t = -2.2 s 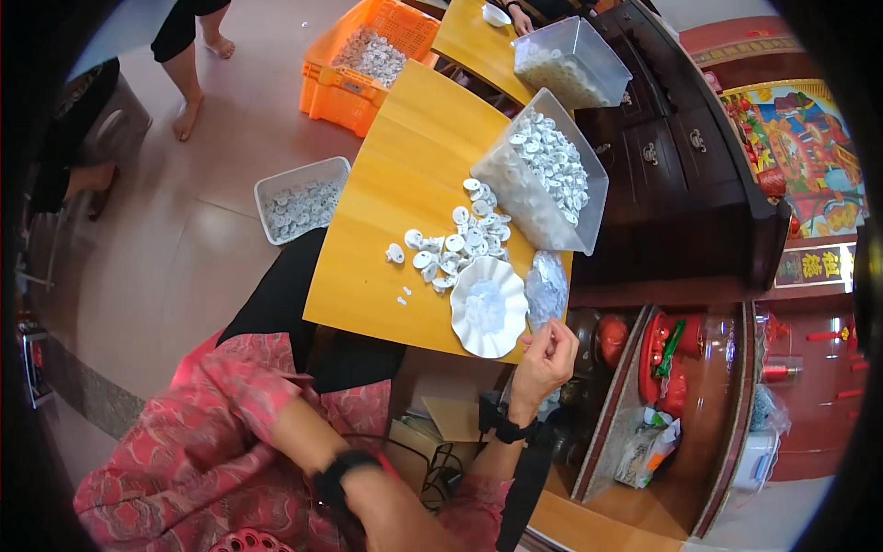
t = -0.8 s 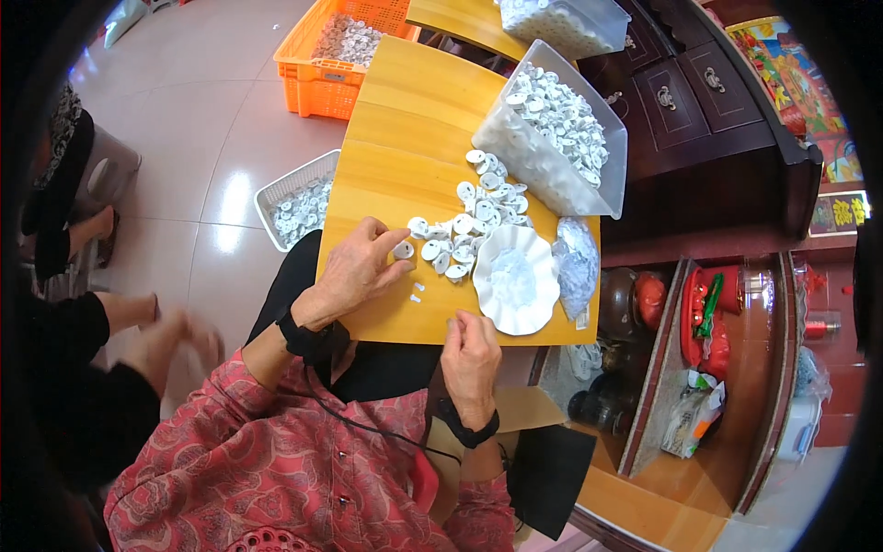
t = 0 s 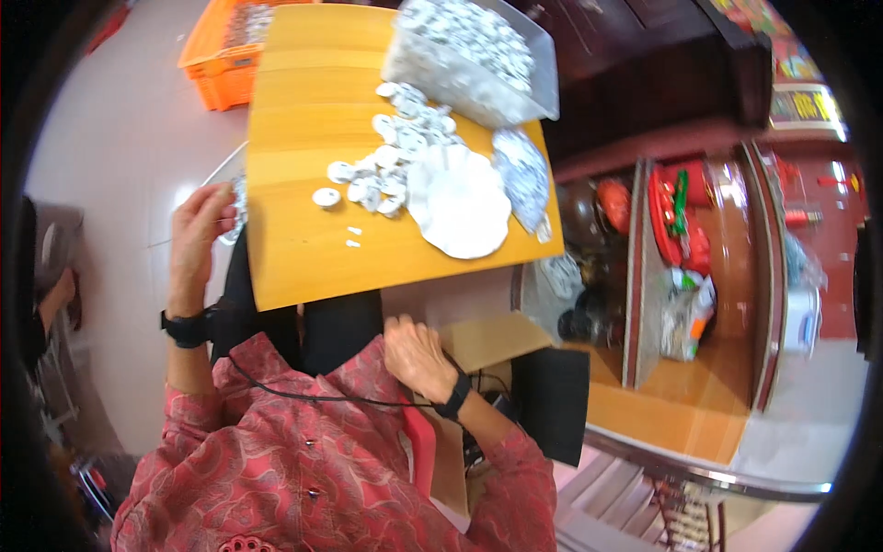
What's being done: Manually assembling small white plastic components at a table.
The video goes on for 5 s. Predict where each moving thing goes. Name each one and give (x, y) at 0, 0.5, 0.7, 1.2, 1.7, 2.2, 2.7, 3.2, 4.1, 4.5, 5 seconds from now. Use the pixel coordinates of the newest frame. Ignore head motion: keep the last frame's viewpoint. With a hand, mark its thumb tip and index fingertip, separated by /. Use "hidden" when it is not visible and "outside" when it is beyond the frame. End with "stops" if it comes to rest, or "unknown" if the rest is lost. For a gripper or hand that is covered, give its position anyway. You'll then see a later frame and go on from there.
white round plastic disc part: (326, 197) (326, 197) (326, 197) (326, 197) (326, 197) (309, 204) (292, 212) (311, 220) (313, 234) (320, 248) (318, 240)
tiny white plastic pin: (353, 244) (353, 244) (353, 244) (353, 244) (353, 244) (353, 244) (354, 245) (347, 287) (341, 234) (339, 250) (335, 246)
left hand: (224, 189)/(231, 189) (244, 190)/(253, 195) (242, 181)/(250, 186) (240, 144)/(248, 149) (295, 188)/(295, 182) (332, 220)/(329, 206) (303, 220)/(290, 203) (320, 228)/(314, 204) (312, 242)/(321, 212) (322, 255)/(334, 226) (320, 249)/(331, 219)
right hand: (395, 342)/(399, 335) (407, 407)/(408, 407) (413, 418)/(415, 418) (400, 369)/(403, 370) (428, 307)/(432, 309) (442, 259)/(443, 254) (365, 265)/(363, 243) (358, 301)/(356, 283) (352, 243)/(352, 231) (348, 251)/(350, 240) (353, 247)/(354, 240)

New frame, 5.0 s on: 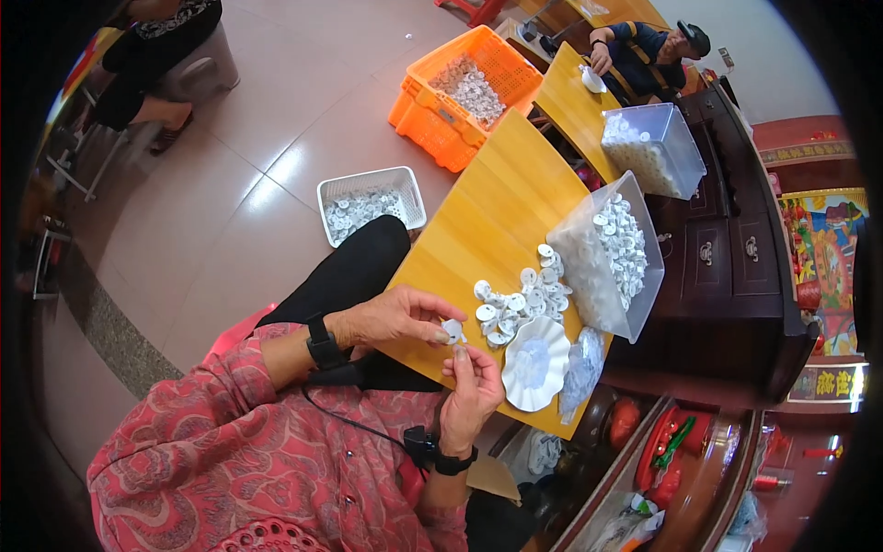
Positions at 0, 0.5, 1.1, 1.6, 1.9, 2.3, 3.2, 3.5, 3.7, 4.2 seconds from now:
right hand: (465, 352)/(466, 347) (464, 340)/(465, 337) (464, 334)/(464, 333) (456, 335)/(458, 336) (454, 335)/(459, 337) (458, 337)/(461, 338) (449, 334)/(455, 335) (452, 332)/(457, 333) (451, 332)/(456, 335) (444, 327)/(447, 330)

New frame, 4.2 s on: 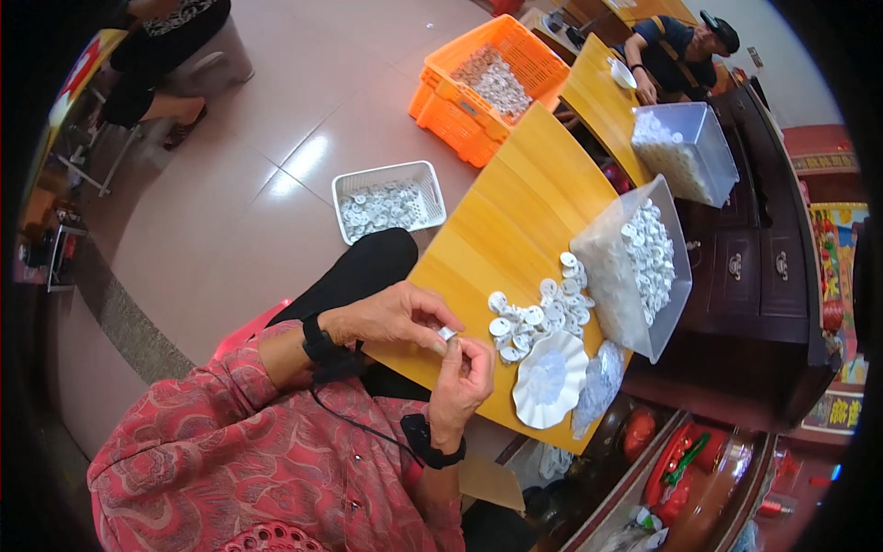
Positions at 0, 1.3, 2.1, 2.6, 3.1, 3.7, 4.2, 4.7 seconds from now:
black cable: (370, 431) (370, 431) (426, 465) (440, 412) (423, 403) (439, 408) (463, 410) (407, 403)
left hand: (444, 348)/(457, 329) (471, 341)/(470, 335) (435, 481)/(433, 470) (454, 433)/(459, 423) (428, 398)/(433, 391) (440, 409)/(446, 402) (464, 407)/(474, 403) (375, 384)/(396, 390)
right hand: (451, 340)/(455, 344) (525, 430)/(524, 428) (554, 447)/(554, 447) (552, 448)/(554, 449) (507, 452)/(510, 447) (466, 495)/(466, 476) (489, 525)/(496, 506) (471, 457)/(480, 437)

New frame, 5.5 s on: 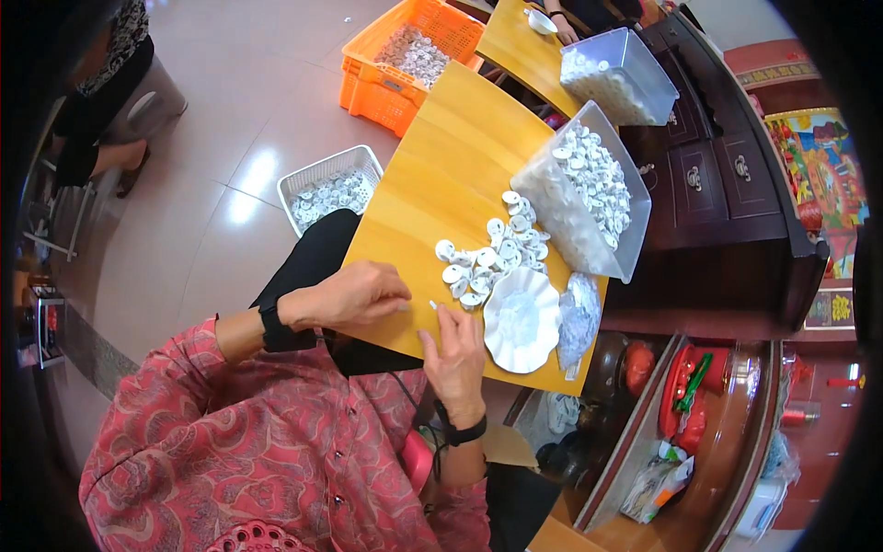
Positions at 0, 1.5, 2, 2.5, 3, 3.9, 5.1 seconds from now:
white round plastic disc part: (444, 250) (428, 288) (423, 297) (420, 298) (413, 304) (405, 293) hidden
left hand: (401, 308)/(405, 296) (415, 274)/(438, 274) (409, 282)/(432, 283) (411, 284)/(430, 286) (418, 296)/(430, 301) (408, 283)/(418, 293) (310, 160)/(318, 170)
right hand: (423, 334)/(443, 306) (443, 315)/(445, 306) (431, 310)/(447, 300) (426, 309)/(445, 300) (421, 308)/(438, 295) (414, 305)/(418, 311) (421, 317)/(423, 319)

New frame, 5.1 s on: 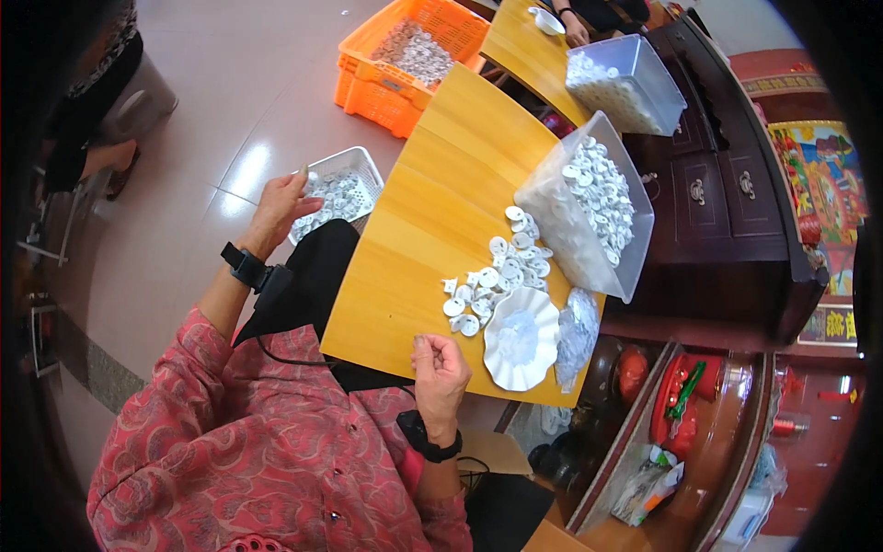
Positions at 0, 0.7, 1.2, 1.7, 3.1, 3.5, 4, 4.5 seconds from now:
white round plastic disc part: (450, 286) (441, 285) (435, 284) (419, 285) (414, 324) stops
tiny white plastic pin: hidden hidden hidden hidden (458, 364) (448, 369) (454, 356) (460, 342)
left hand: (304, 170)/(313, 180) (435, 294)/(457, 278) (416, 289)/(414, 283) (410, 290)/(418, 285) (411, 326)/(427, 313) stops
right hand: (421, 340)/(423, 341) (489, 343)/(505, 332) (478, 358)/(486, 345) (458, 344)/(470, 324) (453, 391)/(460, 366) (438, 390)/(446, 372) (455, 374)/(456, 372) (458, 356)/(459, 345)

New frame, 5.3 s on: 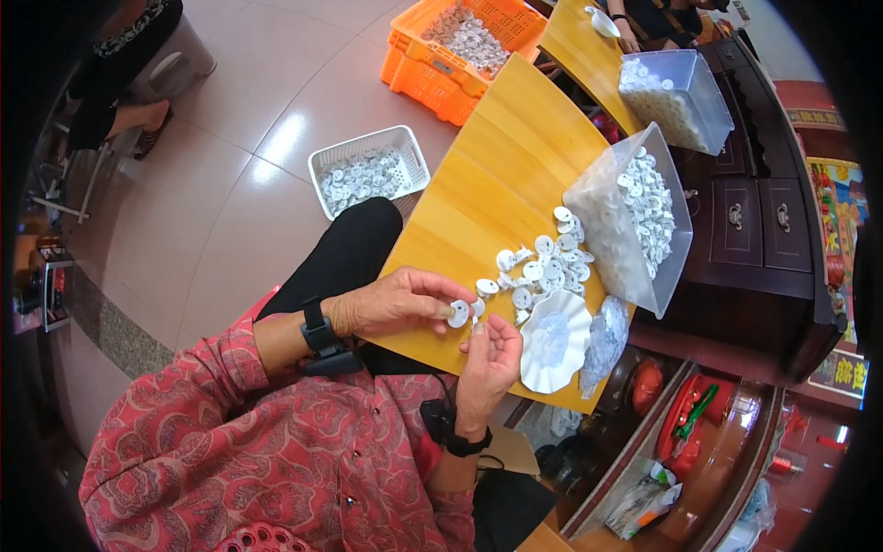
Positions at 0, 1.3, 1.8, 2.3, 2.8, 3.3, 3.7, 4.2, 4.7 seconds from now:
left hand: (450, 309)/(473, 301) (457, 310)/(456, 319) (458, 308)/(464, 313) (451, 297)/(470, 302) stops
right hand: (481, 325)/(490, 317) (475, 331)/(486, 318) (473, 324)/(471, 323) (470, 328)/(472, 331) (464, 329)/(469, 334) (463, 328)/(470, 331) (455, 328)/(464, 332) (458, 331)/(460, 331) (458, 323)/(459, 327)

